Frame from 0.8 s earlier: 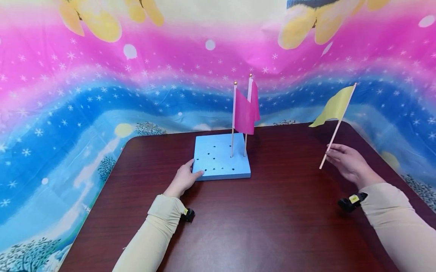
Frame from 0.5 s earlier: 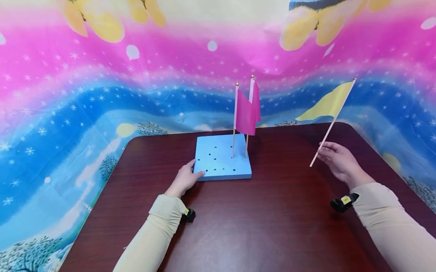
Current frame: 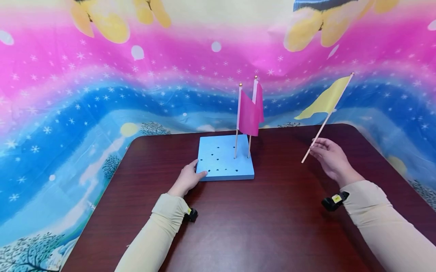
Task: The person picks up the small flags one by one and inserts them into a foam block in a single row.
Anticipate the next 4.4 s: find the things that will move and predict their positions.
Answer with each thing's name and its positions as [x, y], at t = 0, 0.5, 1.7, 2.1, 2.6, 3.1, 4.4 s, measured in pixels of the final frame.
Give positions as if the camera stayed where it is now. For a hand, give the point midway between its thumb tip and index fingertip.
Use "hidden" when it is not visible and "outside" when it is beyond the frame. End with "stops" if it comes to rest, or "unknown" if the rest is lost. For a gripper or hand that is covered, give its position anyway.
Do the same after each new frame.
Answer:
yellow flag on wooden stick: [328, 107] [308, 96] [266, 88] [243, 94] [218, 105] [213, 113] hidden
right hand: [314, 144] [296, 138] [257, 135] [241, 140] [225, 144] [220, 144] unknown

